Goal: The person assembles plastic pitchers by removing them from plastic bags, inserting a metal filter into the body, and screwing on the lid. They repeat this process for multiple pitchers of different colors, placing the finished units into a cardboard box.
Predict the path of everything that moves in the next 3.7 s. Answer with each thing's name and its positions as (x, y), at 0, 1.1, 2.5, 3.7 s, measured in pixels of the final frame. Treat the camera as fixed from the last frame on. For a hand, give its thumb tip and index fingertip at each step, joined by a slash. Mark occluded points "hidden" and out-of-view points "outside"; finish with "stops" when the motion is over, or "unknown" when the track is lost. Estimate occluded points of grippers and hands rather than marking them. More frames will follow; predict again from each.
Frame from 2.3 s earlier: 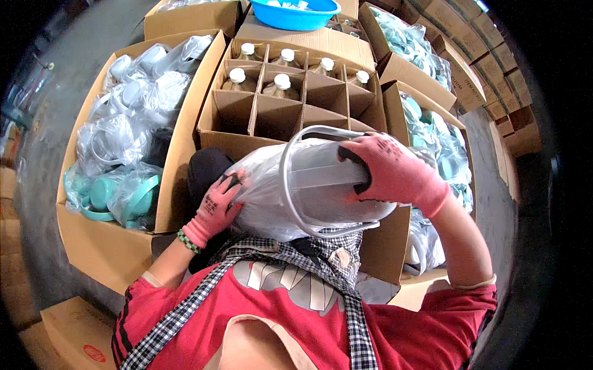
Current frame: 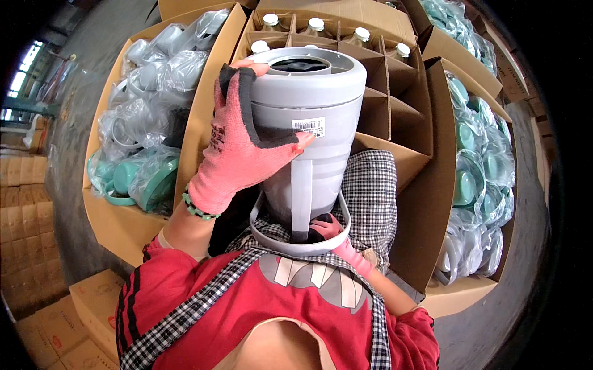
round gray screw-on cap with black center: (301, 72) (302, 86) (353, 74) (243, 62)
left hand: (294, 131)/(271, 69) (282, 63)/(281, 59) (274, 102)/(254, 48) (229, 72)/(243, 61)
right hand: (310, 240)/(303, 226) (356, 90)/(355, 77) (420, 105)/(437, 52) (390, 75)/(386, 83)

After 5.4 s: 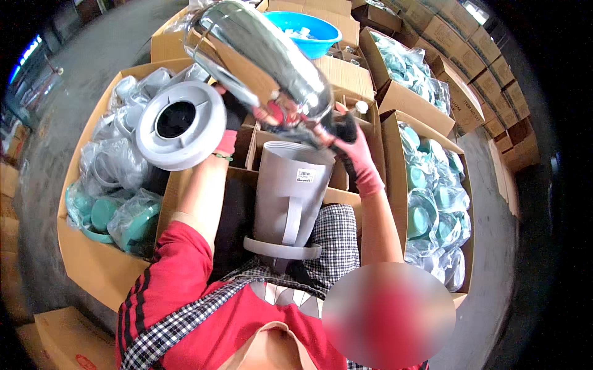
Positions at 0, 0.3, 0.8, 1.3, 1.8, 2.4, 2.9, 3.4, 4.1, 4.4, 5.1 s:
gray plastic pitcher body with handle: (289, 203) (282, 200) (283, 201) (286, 211) (285, 208) (281, 203) (290, 200) (274, 198) (283, 198) (279, 200) (287, 219)
round gray screw-on cap with black center: (180, 124) (205, 111) (210, 152) (215, 163) (289, 134) (287, 144) (301, 144) (275, 144) (295, 147) (286, 147) (313, 187)
shiny silver flask liner: (264, 67) (293, 104) (283, 145) (277, 158) hidden hidden hidden hidden hidden hidden hidden
left hand: (217, 91)/(220, 83) (218, 96)/(227, 88) (223, 134)/(247, 125) (224, 141)/(248, 127) (268, 131)/(256, 101) (256, 131)/(266, 130) (277, 131)/(276, 126) (257, 131)/(261, 137) (274, 128)/(275, 133) (275, 132)/(274, 140) (278, 148)/(294, 149)
right hand: (326, 134)/(335, 108) (333, 116)/(306, 120) (304, 160)/(302, 134) (280, 166)/(298, 159) (323, 128)/(315, 130) (319, 156)/(323, 144) (339, 125)/(324, 129) (313, 146)/(304, 141) (338, 133)/(318, 135) (331, 138)/(317, 140) (333, 195)/(320, 178)

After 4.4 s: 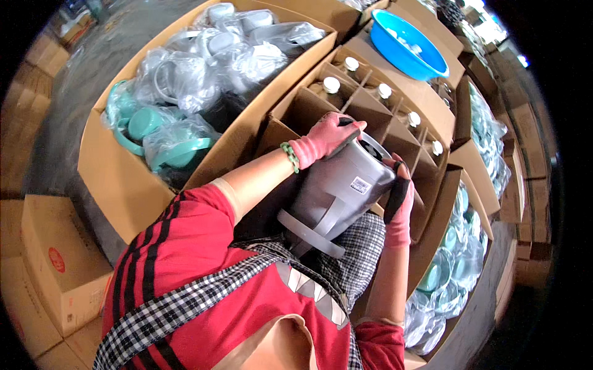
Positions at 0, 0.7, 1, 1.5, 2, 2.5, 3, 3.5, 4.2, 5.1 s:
gray plastic pitcher body with handle: (338, 194) (340, 217) (342, 214) (343, 212) (342, 209) (375, 235) (371, 236) (333, 208) (341, 212) (341, 212)
round gray screw-on cap with black center: (371, 151) (383, 203) (385, 198) (385, 201) (382, 189) (438, 220) (435, 225) (365, 167) (384, 179) (384, 179)
clear plastic bag: hidden hidden hidden hidden hidden (304, 202) (341, 102) (284, 35) (348, 85) (387, 83)
left hand: (369, 132)/(362, 137) (365, 148)/(379, 157) (363, 143)/(376, 158) (368, 147)/(379, 163) (359, 132)/(372, 144) (298, 195)/(299, 178) (300, 58)/(296, 52) (226, 94)/(210, 69) (314, 174)/(322, 116) (262, 65)/(265, 59)
right hand: (411, 166)/(397, 159) (395, 221)/(393, 199) (375, 189)/(389, 199) (394, 208)/(394, 198) (353, 279)/(360, 257) (371, 277)/(370, 276) (360, 290)/(369, 281) (343, 252)/(360, 238) (435, 135)/(431, 128) (436, 164)/(479, 157)

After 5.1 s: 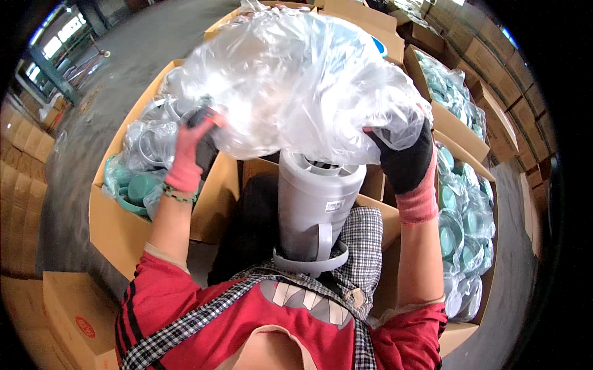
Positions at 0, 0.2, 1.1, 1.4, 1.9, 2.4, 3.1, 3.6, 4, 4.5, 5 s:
gray plastic pitcher body with handle: (315, 208) (315, 208) (315, 208) (315, 208) (315, 208) (327, 223) (299, 197) (240, 232) (338, 151) (183, 115) (195, 97)
round gray screw-on cap with black center: (322, 164) (322, 164) (322, 164) (322, 164) (322, 164) (310, 168) (272, 144) (165, 215) hidden hidden hidden
clear plastic bag: (301, 88) (309, 89) (318, 99) (334, 90) (325, 160) (311, 178) (297, 136) (237, 177) (281, 154) (152, 137) (184, 132)
left hand: (210, 115)/(212, 110) (165, 92)/(163, 82) (245, 119)/(258, 104) (264, 104)/(262, 74) (266, 195)/(271, 190) (298, 247)/(296, 239) (317, 192)/(319, 187) (348, 268)/(341, 262) (280, 80)/(272, 59) (142, 99)/(137, 86) (151, 104)/(156, 94)
right hand: (372, 130)/(407, 103) (372, 140)/(385, 109) (398, 105)/(391, 96) (391, 121)/(382, 109) (362, 231)/(355, 219) (359, 283)/(359, 262) (351, 259)/(357, 238) (393, 260)/(401, 256) (458, 218)/(457, 189) (269, 110)/(270, 89) (257, 44)/(252, 31)

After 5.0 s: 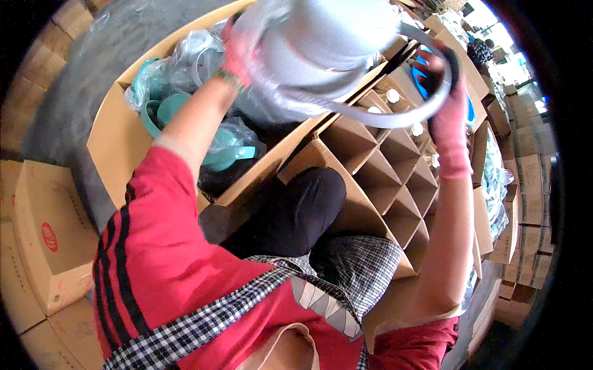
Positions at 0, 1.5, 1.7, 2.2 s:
gray plastic pitcher body with handle: (315, 51) (265, 24) (359, 21) (429, 269)
clear plastic bag: (273, 79) (268, 74) (395, 129) (393, 290)
right hand: (433, 66)/(432, 47) (349, 203)/(364, 187) (399, 186)/(422, 158) (372, 249)/(396, 228)

